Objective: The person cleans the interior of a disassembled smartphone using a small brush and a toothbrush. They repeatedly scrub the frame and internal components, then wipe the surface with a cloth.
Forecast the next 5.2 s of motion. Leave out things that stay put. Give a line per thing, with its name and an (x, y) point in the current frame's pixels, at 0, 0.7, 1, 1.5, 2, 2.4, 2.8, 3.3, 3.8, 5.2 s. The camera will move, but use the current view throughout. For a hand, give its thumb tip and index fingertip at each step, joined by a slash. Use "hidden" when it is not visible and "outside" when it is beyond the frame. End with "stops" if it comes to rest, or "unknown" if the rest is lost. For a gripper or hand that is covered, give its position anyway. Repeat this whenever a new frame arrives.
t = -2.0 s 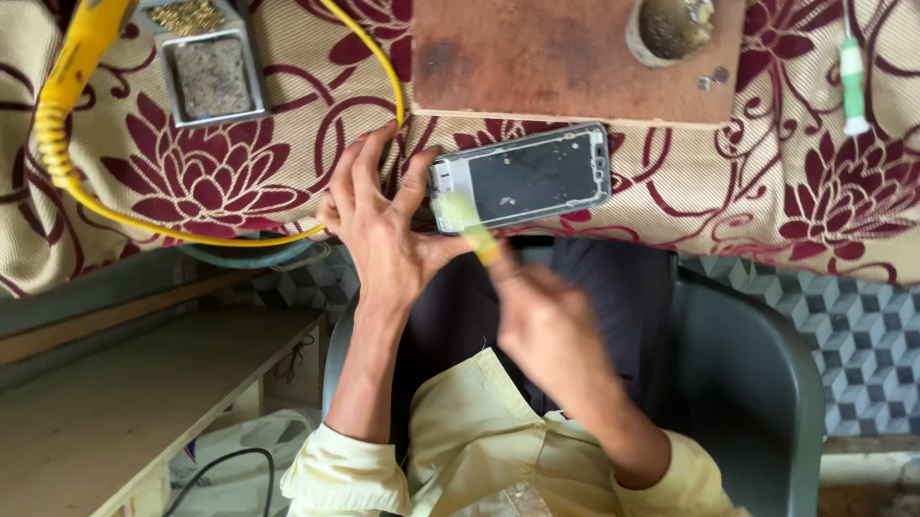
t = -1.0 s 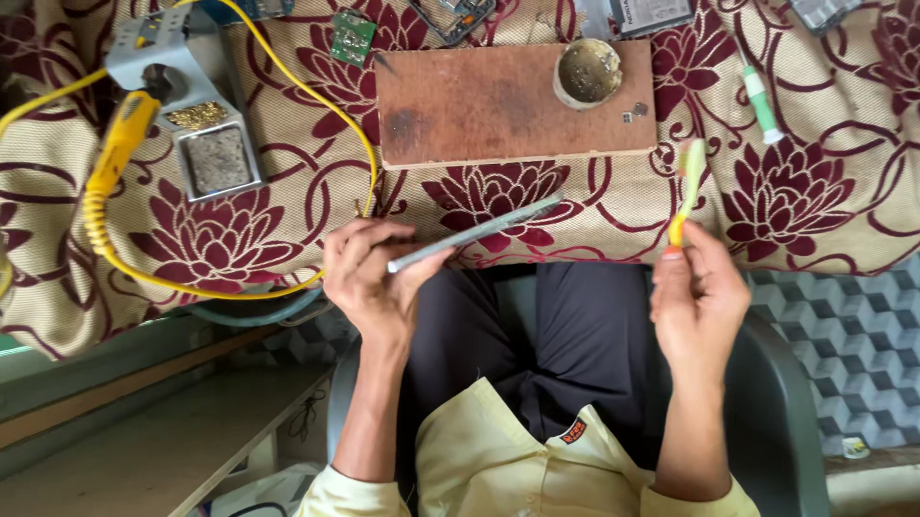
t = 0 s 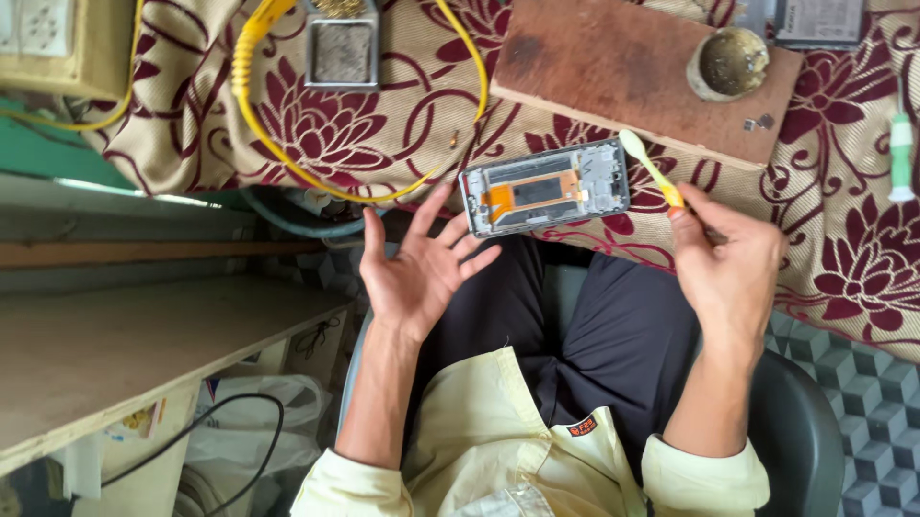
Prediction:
smartphone frame with orange flex cable: (545, 188) (530, 200) (538, 201) (540, 199) (498, 183) (416, 155) (412, 144) (424, 147) (623, 185) (663, 172)
yellow and green toothbrush: (670, 192) (666, 125) (790, 166) (779, 48) (781, 50) (732, 233) (557, 254) (637, 162) (773, 238) (790, 240)
reddish-brown wooden board: (647, 75) (650, 22) (666, 30) (663, 18) (659, 51) (668, 51) stops
small round flux tin: (727, 65) (727, 36) (748, 43) (740, 34) (744, 47) (753, 46) stops
left hand: (361, 209)/(455, 181) (465, 247)/(447, 199) (474, 238)/(456, 183) (478, 231)/(461, 172) (438, 225)/(419, 154) (379, 224)/(361, 162) (371, 218)/(354, 163) (375, 213)/(361, 159) (544, 222)/(544, 189) (451, 149)/(442, 142)
right hand: (678, 210)/(689, 180) (681, 146)/(691, 121) (740, 181)/(788, 172) (723, 151)/outside (748, 152)/outside (678, 226)/(660, 211) (552, 272)/(522, 242) (611, 172)/(603, 132) (741, 224)/(700, 238) (757, 215)/(734, 212)

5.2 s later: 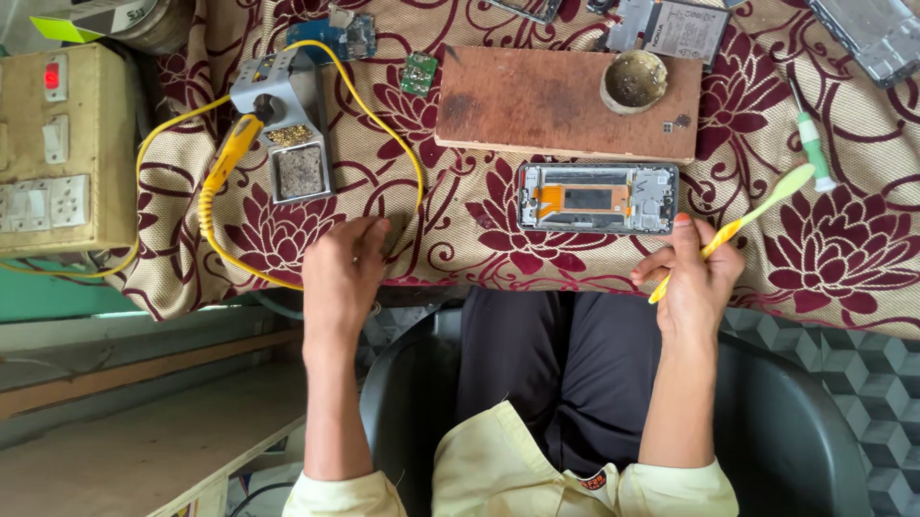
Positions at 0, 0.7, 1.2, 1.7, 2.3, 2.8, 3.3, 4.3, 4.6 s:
smartphone frame with orange flex cable: (598, 198) (598, 198) (598, 198) (598, 198) (598, 198) (598, 198) (556, 201) (565, 211) (563, 217)
yellow and green toothbrush: (727, 233) (727, 235) (728, 233) (721, 228) (724, 236) (722, 228) (650, 234) (627, 228) (490, 393)
left hand: (386, 226)/(381, 222) (398, 211)/(385, 223) (346, 151)/(326, 108) (16, 239)/outside (89, 190)/(12, 147) (175, 213)/(136, 196) (501, 237)/(458, 149) (499, 243)/(461, 170) (501, 246)/(461, 172)
right hand: (686, 217)/(670, 220) (682, 218)/(666, 220) (681, 221)/(666, 225) (674, 218)/(660, 222) (676, 224)/(662, 226) (672, 218)/(661, 220) (660, 250)/(663, 216) (631, 273)/(635, 245) (501, 392)/(502, 409)

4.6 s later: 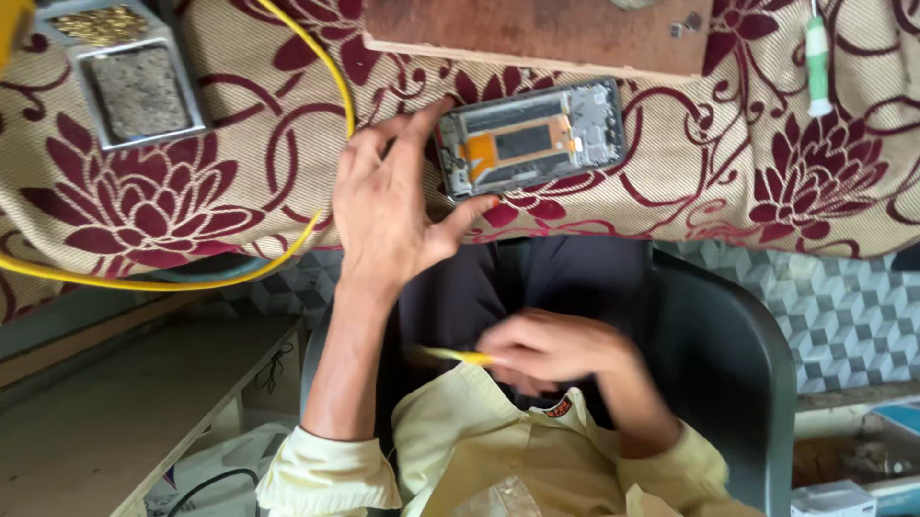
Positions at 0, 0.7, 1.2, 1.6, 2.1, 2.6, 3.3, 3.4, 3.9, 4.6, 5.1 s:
yellow and green toothbrush: (474, 358) (490, 310) (608, 251) (661, 266) (722, 189) (621, 167) (615, 172) (618, 151) (617, 148) (634, 166) (638, 154)
left hand: (492, 203)/(435, 99) (498, 205)/(447, 92) (504, 209)/(464, 107) (517, 204)/(467, 106) (521, 211)/(463, 100) (511, 203)/(473, 122) (516, 205)/(471, 120) (518, 207)/(473, 122) (515, 207)/(476, 119) (516, 205)/(473, 119) (515, 211)/(474, 127)
right hand: (489, 356)/(489, 370) (508, 329)/(490, 311) (609, 275)/(604, 263) (661, 277)/(661, 278) (725, 232)/(741, 197) (636, 231)/(623, 183) (645, 237)/(612, 171) (657, 234)/(624, 165) (650, 217)/(632, 195) (652, 202)/(642, 163) (665, 196)/(651, 158)

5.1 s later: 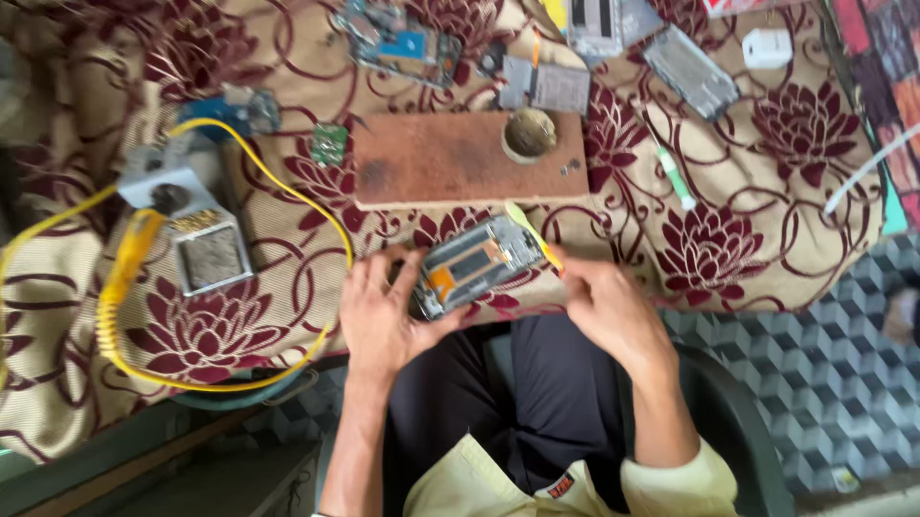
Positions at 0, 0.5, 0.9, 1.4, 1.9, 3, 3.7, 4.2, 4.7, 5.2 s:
smartphone frame with orange flex cable: (477, 264) (477, 257) (473, 260) (468, 262) (465, 260) (460, 255) (455, 255) (455, 252) (458, 259) (461, 259)
yellow and green toothbrush: (549, 254) (553, 254) (548, 256) (568, 282) (554, 294) (574, 252) (565, 255) (557, 272) (521, 298) (524, 300)
left hand: (461, 306)/(420, 253) (461, 307)/(417, 253) (457, 306)/(417, 251) (450, 303)/(411, 249) (447, 305)/(408, 245) (438, 310)/(410, 242) (433, 301)/(406, 244) (428, 298)/(407, 241) (445, 307)/(402, 237) (450, 310)/(410, 244)
right hand: (576, 280)/(560, 255) (572, 287)/(554, 260) (578, 288)/(563, 254) (589, 322)/(570, 296) (576, 316)/(552, 283) (611, 274)/(584, 252) (593, 266)/(592, 250) (568, 282)/(573, 262) (523, 330)/(519, 302) (538, 330)/(530, 303)

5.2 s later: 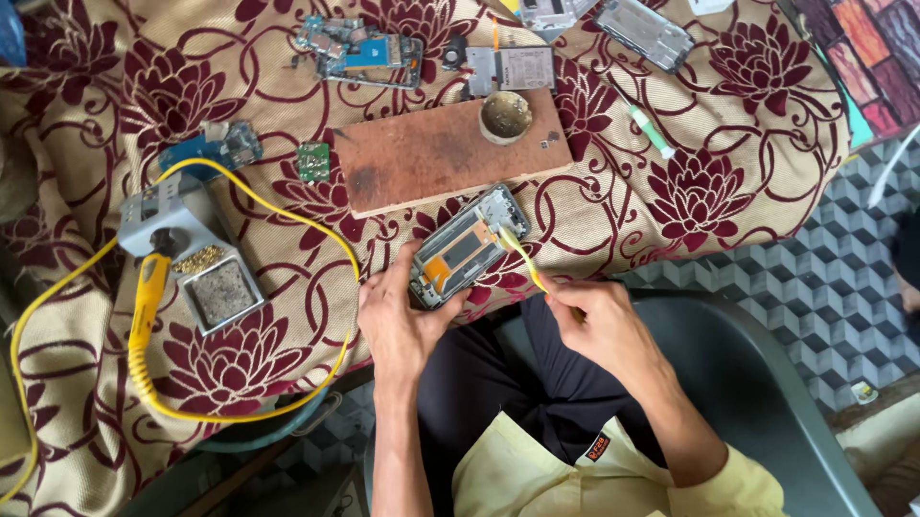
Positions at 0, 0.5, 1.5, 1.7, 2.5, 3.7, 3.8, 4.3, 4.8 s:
smartphone frame with orange flex cable: (467, 247) (468, 249) (494, 255) (489, 255) stops
yellow and green toothbrush: (535, 276) (531, 267) (597, 152) stops
green and white precision screwdriver: (644, 124) (644, 124) (645, 119) (664, 123) (547, 228) (537, 218) stops
left hand: (467, 297)/(417, 243) (468, 298)/(418, 245) (478, 297)/(439, 245) (475, 297)/(434, 244) (478, 299)/(440, 255) (477, 301)/(447, 261) stops
right hand: (553, 298)/(540, 275) (548, 286)/(538, 266) (661, 143)/(674, 122) (676, 131)/(671, 120) (544, 237)/(539, 219) (545, 227)/(532, 204) stops

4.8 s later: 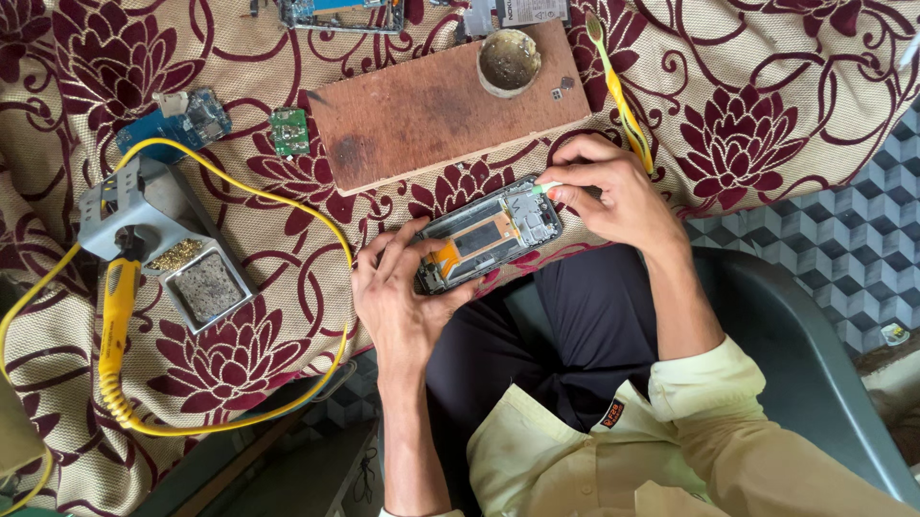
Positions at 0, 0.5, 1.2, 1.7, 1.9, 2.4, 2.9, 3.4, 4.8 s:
green and white precision screwdriver: (546, 188) (548, 186) (574, 176) (538, 210) (520, 212) (516, 229) (526, 219) (499, 203) (508, 271)
right hand: (550, 196)/(538, 177) (527, 171)/(542, 172) (543, 156)/(556, 156) (508, 208)/(524, 195) (499, 205)/(511, 189) (508, 208)/(502, 199) (494, 205)/(515, 196) (499, 206)/(520, 206) (487, 256)/(505, 256)

